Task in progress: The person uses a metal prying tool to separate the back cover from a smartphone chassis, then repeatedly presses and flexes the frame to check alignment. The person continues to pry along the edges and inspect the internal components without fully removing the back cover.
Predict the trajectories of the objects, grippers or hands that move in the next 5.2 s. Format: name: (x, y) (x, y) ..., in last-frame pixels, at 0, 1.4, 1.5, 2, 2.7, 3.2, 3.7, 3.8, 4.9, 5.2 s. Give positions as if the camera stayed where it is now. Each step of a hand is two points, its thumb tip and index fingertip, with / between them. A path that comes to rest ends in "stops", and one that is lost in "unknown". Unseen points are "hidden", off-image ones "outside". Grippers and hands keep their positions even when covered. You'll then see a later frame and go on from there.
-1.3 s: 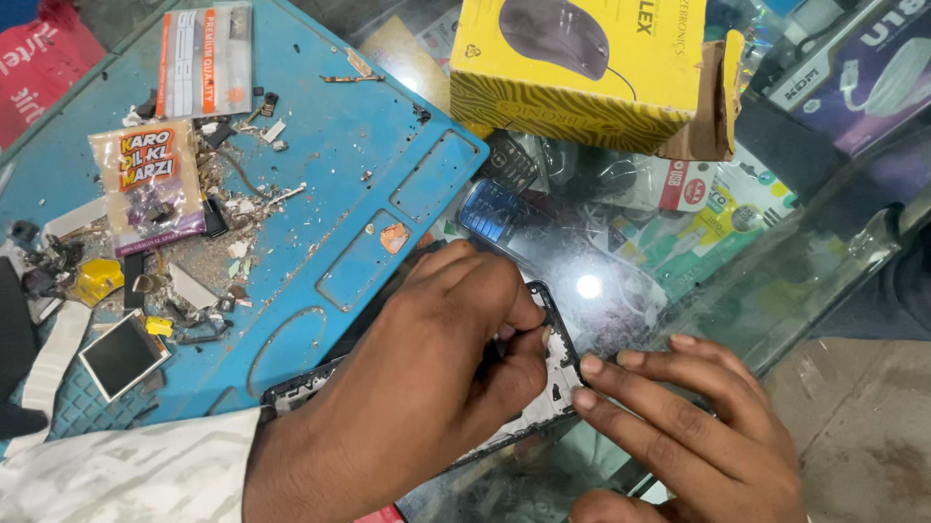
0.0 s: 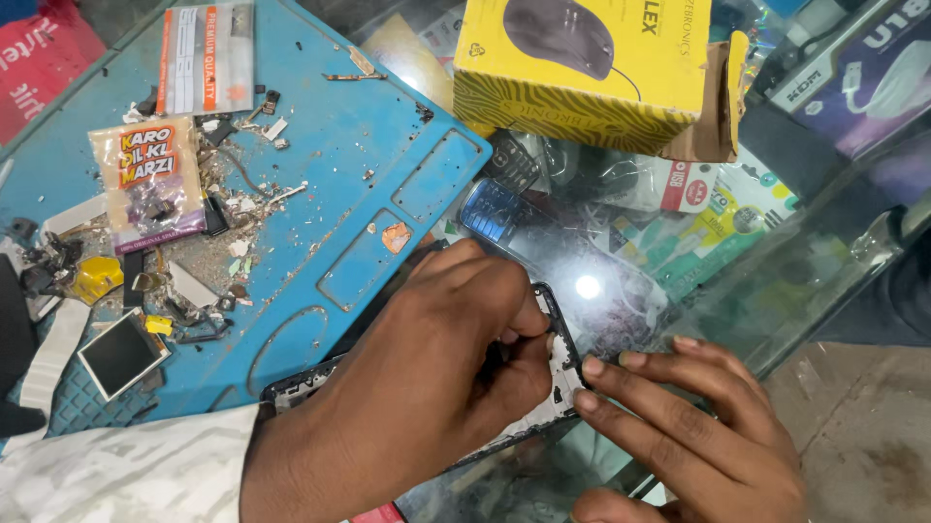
black-handled metal prying tool: (498, 353) (504, 378) (502, 371) (506, 375) (501, 372) (496, 359) (498, 352) (499, 353) (506, 374) (508, 380)
left hand: (539, 366)/(523, 338) (543, 395)/(528, 378) (539, 376)/(529, 356) (546, 395)/(533, 373) (539, 392)/(524, 370) (542, 367)/(529, 344) (539, 359)/(525, 331) (543, 364)/(526, 335) (549, 392)/(526, 374) (547, 417)/(523, 388)

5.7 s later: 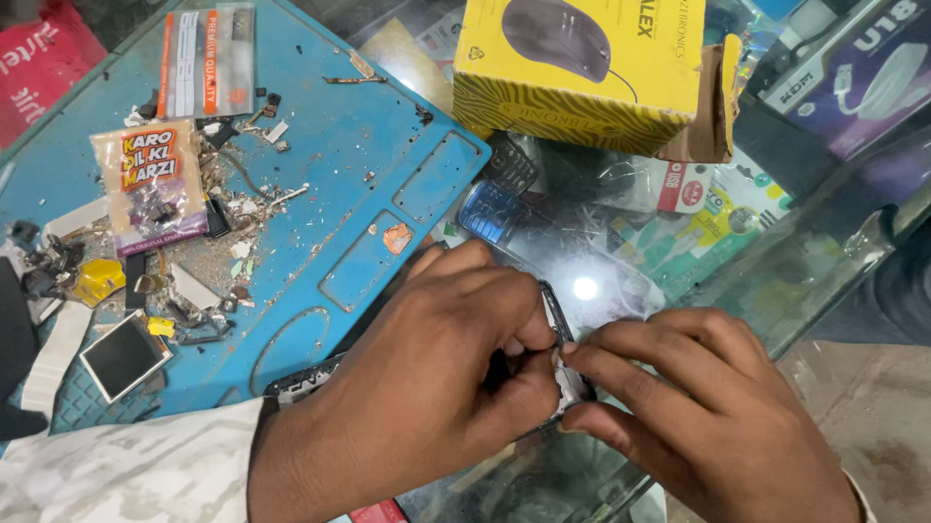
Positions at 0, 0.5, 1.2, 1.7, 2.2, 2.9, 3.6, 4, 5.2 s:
black-handled metal prying tool: (502, 363) (498, 353) (500, 356) (496, 357) (501, 373) (541, 340) hidden hidden hidden
left hand: (543, 380)/(521, 357) (534, 367)/(518, 343) (540, 371)/(522, 341) (542, 372)/(520, 349) (539, 407)/(520, 389) (539, 376)/(546, 336) (539, 349)/(561, 316) (526, 346)/(563, 310) (496, 335)/(534, 320)
right hand: (582, 430)/(585, 358) (589, 442)/(584, 344) (580, 416)/(586, 366) (566, 420)/(595, 373) (564, 408)/(593, 358) (593, 445)/(563, 285) (594, 433)/(556, 275) (599, 436)/(555, 280) (605, 433)/(562, 288)

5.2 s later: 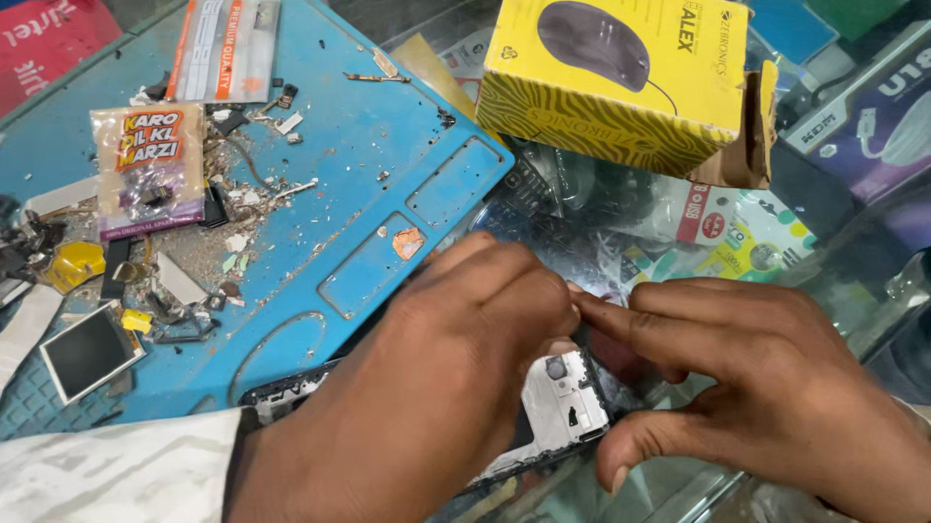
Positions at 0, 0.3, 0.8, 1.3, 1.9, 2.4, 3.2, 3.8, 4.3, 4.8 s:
black-handled metal prying tool: hidden hidden hidden hidden hidden hidden hidden hidden (539, 300) (472, 478)
left hand: (511, 344)/(556, 326) (496, 357)/(546, 336) (514, 362)/(539, 346) (515, 368)/(553, 344) (564, 409)/(590, 345) (543, 399)/(567, 364) (558, 415)/(581, 365) (536, 371)/(572, 346) (538, 318)/(545, 281) (483, 495)/(430, 479)
right hand: (622, 464)/(579, 303) (617, 482)/(576, 294) (618, 466)/(575, 308) (626, 464)/(594, 328) (612, 475)/(579, 318) (619, 471)/(598, 331) (621, 456)/(583, 309) (611, 470)/(582, 306) (618, 460)/(579, 297) (609, 467)/(566, 291)

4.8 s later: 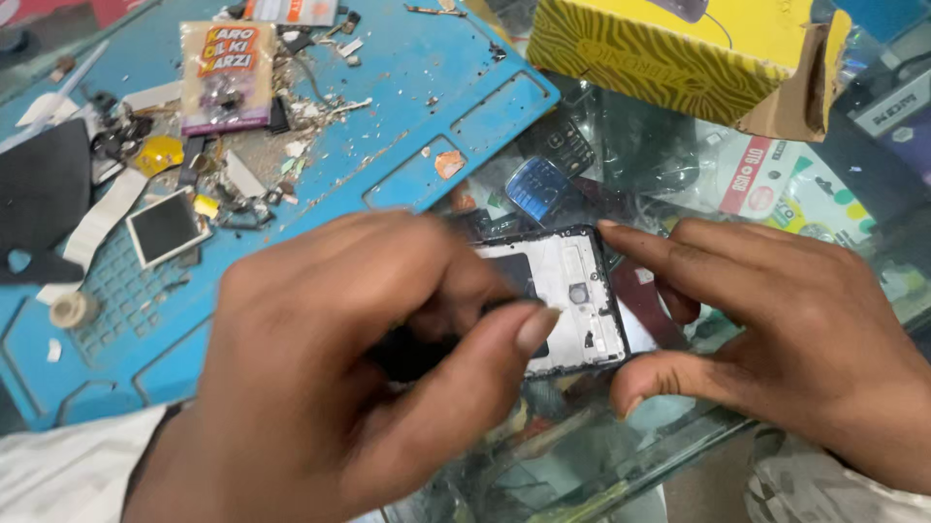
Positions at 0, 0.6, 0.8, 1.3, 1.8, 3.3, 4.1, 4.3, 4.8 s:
smartphone chassis: (458, 317) (458, 311) (448, 317) (468, 306) (516, 280) (608, 409) (620, 427) (636, 392) (577, 323)
black-handled metal prying tool: (509, 307) (509, 494) (513, 499) hidden hidden (183, 376) stops
left hand: (513, 349)/(465, 335) (555, 471)/(483, 501) (551, 509)/(470, 514) outside/(477, 514) (304, 381)/(246, 289) outside/(548, 463) outside/(497, 316) outside/(480, 224) (487, 414)/(416, 195)
right hand: (631, 400)/(605, 225) (621, 390)/(602, 228) (616, 394)/(602, 209) (611, 387)/(597, 257) (654, 385)/(634, 208) (706, 436)/(628, 414) (682, 489)/(684, 480) (678, 435)/(701, 445) (671, 405)/(776, 144)

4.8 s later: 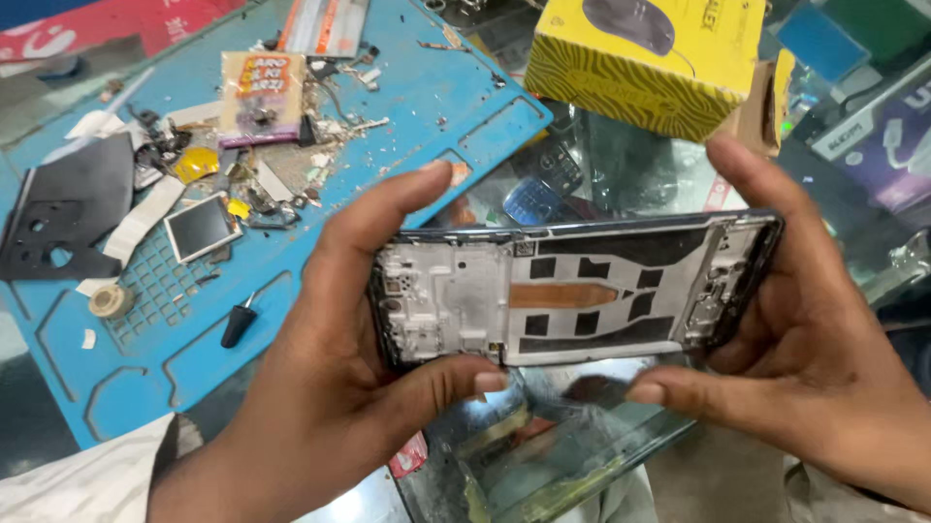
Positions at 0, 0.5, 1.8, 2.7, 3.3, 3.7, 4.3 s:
smartphone chassis: (570, 293) (572, 297) (570, 275) (559, 223) (600, 251) (609, 265) (602, 295)
left hand: (490, 371)/(435, 170) (501, 359)/(431, 211) (521, 279)/(493, 269) (533, 239)/(503, 209) (528, 258)/(481, 185) (557, 283)/(523, 189) (545, 312)/(501, 221)
right hand: (658, 382)/(732, 146) (609, 362)/(698, 185) (591, 293)/(639, 289) (543, 251)/(646, 244) (685, 293)/(717, 176) (647, 274)/(722, 214) (672, 296)/(692, 235)

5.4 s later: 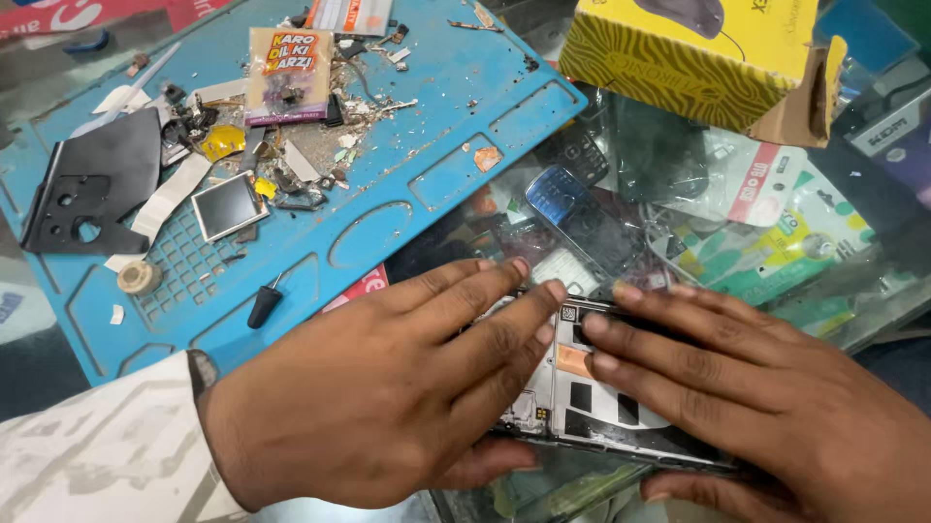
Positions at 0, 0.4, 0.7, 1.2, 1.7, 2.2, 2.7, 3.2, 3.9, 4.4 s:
smartphone chassis: (589, 381) (600, 392) (622, 393) (645, 332) (642, 332) (644, 346) (644, 344) (640, 343) (645, 340) (619, 338)
left hand: (527, 472)/(534, 334) (474, 420)/(552, 365) (474, 428)/(570, 375) (499, 292)/(534, 288) (532, 328)/(535, 293) (669, 375)/(636, 287) (659, 368)/(599, 354) (667, 357)/(604, 351) (674, 360)/(605, 326) (662, 345)/(630, 275)
right hand: (655, 497)/(597, 358) (706, 466)/(626, 409) (752, 477)/(636, 404) (718, 376)/(695, 311) (735, 336)/(696, 304) (728, 329)/(682, 320) (716, 312)/(702, 322) (703, 302)/(680, 303) (715, 315)/(703, 273) (720, 332)/(743, 240)

